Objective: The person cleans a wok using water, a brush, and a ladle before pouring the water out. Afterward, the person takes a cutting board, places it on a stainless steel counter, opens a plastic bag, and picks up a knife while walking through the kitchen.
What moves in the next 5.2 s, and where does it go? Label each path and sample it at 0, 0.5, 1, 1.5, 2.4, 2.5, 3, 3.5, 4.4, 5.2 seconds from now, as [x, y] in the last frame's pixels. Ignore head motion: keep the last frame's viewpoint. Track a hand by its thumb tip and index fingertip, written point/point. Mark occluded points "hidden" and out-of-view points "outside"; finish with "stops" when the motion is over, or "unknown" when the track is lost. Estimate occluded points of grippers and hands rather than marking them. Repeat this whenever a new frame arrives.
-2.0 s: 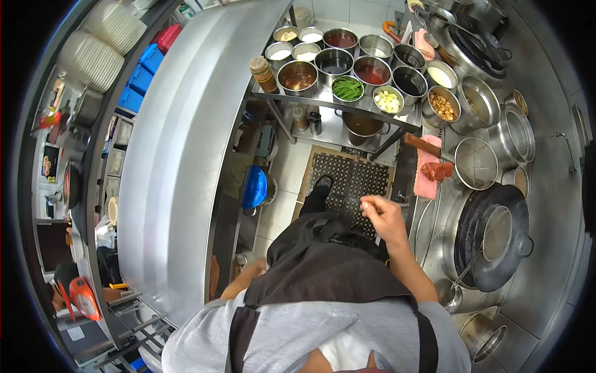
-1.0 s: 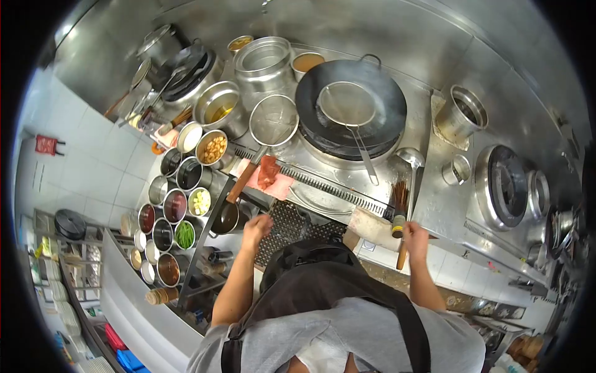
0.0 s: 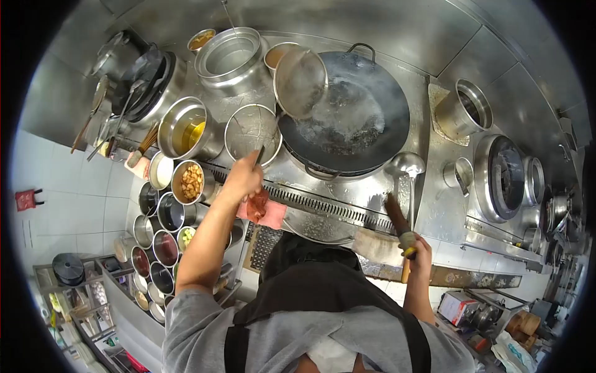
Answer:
fine mesh strainer with metal handle: [301, 83] [343, 122] [335, 112] [343, 116] [334, 116] [330, 119] [332, 109] [347, 112] [325, 103] [244, 91]
bamboo wok brush: [399, 225] [360, 124] [343, 134] [337, 123] [380, 135] [393, 115] [340, 137] [338, 119] [379, 135] [385, 217]
left hand: [258, 168]/[262, 159] [271, 177]/[270, 182] [275, 177]/[278, 179] [288, 184]/[290, 188] [273, 183]/[274, 186] [270, 185]/[271, 189] [277, 176]/[280, 177] [288, 179]/[288, 182] [262, 178]/[266, 171] [210, 133]/[207, 135]
right hand: [413, 244]/[411, 233] [374, 135]/[373, 120] [366, 140]/[364, 126] [355, 140]/[355, 126] [392, 148]/[389, 133] [403, 132]/[402, 117] [361, 146]/[360, 130] [352, 134]/[350, 122] [393, 151]/[390, 139] [397, 243]/[404, 234]

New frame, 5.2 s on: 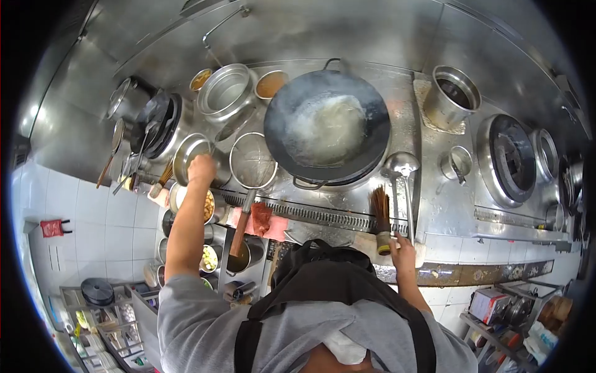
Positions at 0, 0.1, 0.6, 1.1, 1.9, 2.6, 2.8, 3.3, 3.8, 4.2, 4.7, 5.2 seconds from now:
fine mesh strainer with metal handle: [235, 123] [237, 112] [232, 61] [378, 69] [455, 84] stops
long steel ladle with wooden handle: [407, 194] [409, 195] [465, 165] [478, 111] [502, 101] [380, 161] [347, 173] [358, 121] [372, 190] [350, 159] [402, 191] [343, 248]
large black wok: [327, 125] [327, 125] [327, 125] [327, 125] [327, 125] [327, 125] [327, 125] [327, 125] [327, 125] [327, 127] [320, 137] [303, 133]
reddish-orange rag: [261, 218] [261, 218] [261, 218] [261, 218] [261, 218] [261, 218] [261, 218] [264, 218] [268, 205] [298, 183] [286, 199] [240, 179]
left hand: [209, 162]/[208, 164] [209, 165]/[208, 168] [229, 177]/[226, 163] [342, 162]/[346, 153] [445, 120]/[445, 120] [265, 212]/[262, 207] [261, 228]/[246, 220] [272, 225]/[263, 219] [270, 196]/[275, 197] [303, 173]/[305, 174] [292, 189]/[292, 184] [246, 180]/[246, 174]
right hand: [393, 243]/[400, 233] [405, 251]/[412, 244] [440, 240]/[446, 229] [489, 147]/[487, 143] [509, 157]/[511, 148] [428, 238]/[429, 215] [406, 228]/[402, 207] [395, 174]/[393, 155] [425, 242]/[421, 221] [383, 203]/[381, 186] [427, 248]/[432, 229] [376, 293]/[381, 274]

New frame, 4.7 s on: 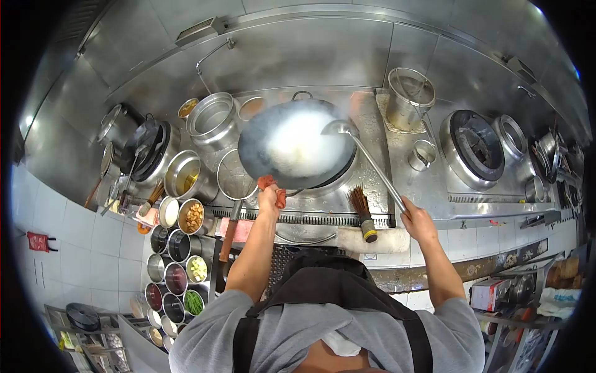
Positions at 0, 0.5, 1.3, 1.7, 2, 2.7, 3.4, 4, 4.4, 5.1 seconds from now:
long steel ladle with wooden handle: [368, 157] [327, 197] [330, 192] [409, 205] [383, 197] [395, 151] [213, 114] [223, 114] [276, 111] [325, 146]
large black wok: [297, 145] [283, 140] [304, 135] [294, 146] [299, 139] stops
reddish-orange rag: [272, 189] [233, 169] [249, 179] [247, 180] [276, 183] [279, 192] [258, 220] [252, 218] stops
left hand: [276, 185]/[276, 181] [236, 174]/[237, 171] [253, 188]/[245, 177] [253, 182]/[253, 174] [282, 181]/[283, 178] [273, 184]/[276, 189] [253, 227]/[244, 217] [244, 223]/[235, 211] [236, 229]/[228, 218] [270, 329]/[269, 333]
right hand: [404, 214]/[405, 197] [366, 262]/[367, 242] [360, 259]/[362, 239] [434, 265]/[434, 248] [396, 252]/[400, 237] [393, 210]/[396, 208] [225, 125]/[222, 120] [226, 119]/[227, 121] [293, 131]/[292, 131] [376, 187]/[366, 173]

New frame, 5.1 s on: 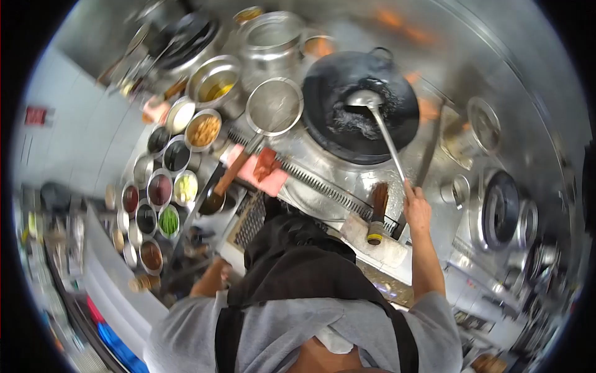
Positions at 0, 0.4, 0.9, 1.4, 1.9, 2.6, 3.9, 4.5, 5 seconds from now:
left hand: [231, 271]/[229, 274] [246, 240]/[243, 235] [227, 325]/[223, 323] [245, 341]/[241, 339] [277, 338]/[272, 336] [295, 342]/[289, 340] [311, 367]/[307, 365] outside [410, 334]/[410, 332]
right hand: [409, 201]/[409, 183] [314, 234]/[311, 229] [327, 243]/[329, 234] [347, 245]/[349, 231] [328, 253]/[327, 244] [225, 286]/[231, 293] [336, 265]/[333, 258] [288, 304]/[287, 300] [300, 294]/[299, 290]

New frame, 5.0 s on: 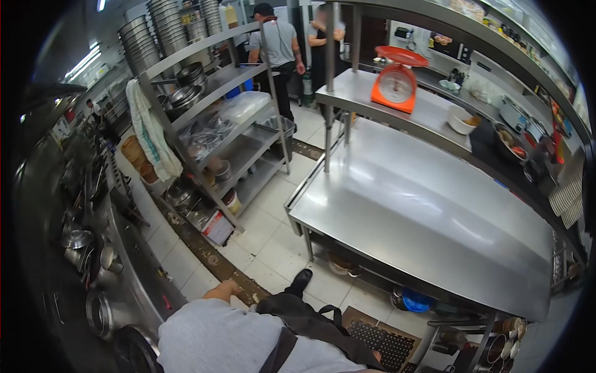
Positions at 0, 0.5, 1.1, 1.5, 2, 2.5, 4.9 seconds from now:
left hand: [239, 293]/[238, 291] [240, 255]/[241, 254] [218, 275]/[219, 277] [209, 239]/[209, 240] [184, 119]/[189, 116] [155, 2]/outside [300, 26]/[300, 21]
right hand: [367, 353]/[368, 356] [354, 303]/[356, 303] [291, 214]/[293, 214] [270, 183]/[273, 183] [287, 184]/[292, 186] [289, 185]/[293, 188] [312, 135]/[313, 137]

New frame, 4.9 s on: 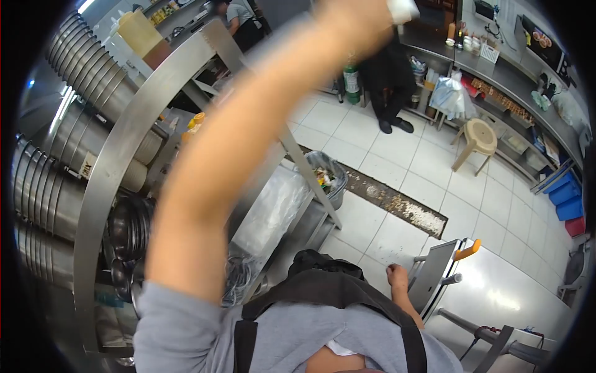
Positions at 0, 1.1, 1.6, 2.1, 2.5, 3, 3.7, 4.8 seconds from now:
small flat white object: [402, 10] hidden [460, 163] [441, 163] [425, 163] [444, 171] [441, 164] [437, 167]
left hand: [382, 18]/outside [235, 57]/[235, 59] [249, 59]/[249, 61] [301, 117]/[299, 114] [345, 204]/[346, 202] [332, 180]/[329, 179] [339, 168]/[335, 166] [336, 158]/[333, 158]
right hand: [389, 268]/[389, 267] [442, 228]/[446, 229] [460, 174]/[461, 176] [454, 192]/[458, 193] [434, 173]/[435, 173] [451, 181]/[452, 182] [448, 171]/[448, 171] [441, 175]/[444, 179]

